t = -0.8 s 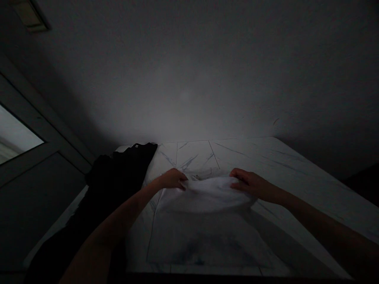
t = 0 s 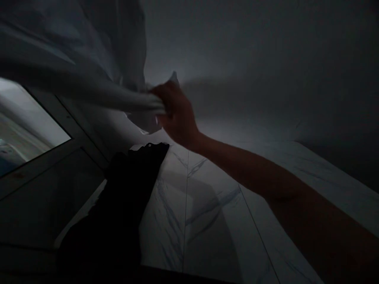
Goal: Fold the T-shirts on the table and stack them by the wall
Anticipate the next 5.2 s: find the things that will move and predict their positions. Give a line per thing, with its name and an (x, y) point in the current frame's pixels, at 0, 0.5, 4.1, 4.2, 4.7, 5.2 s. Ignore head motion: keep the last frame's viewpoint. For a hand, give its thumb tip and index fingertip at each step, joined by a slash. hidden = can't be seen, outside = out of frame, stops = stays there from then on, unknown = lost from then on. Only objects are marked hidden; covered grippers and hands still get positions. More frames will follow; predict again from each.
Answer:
white T-shirt with dark lettering: (95, 67) (129, 205) (206, 214) (219, 231) (219, 230) (221, 233)
right hand: (160, 103)/(154, 95) (172, 258)/(167, 258) (240, 186)/(229, 191) (231, 200)/(224, 194) (254, 184)/(255, 184) (285, 167)/(287, 165)

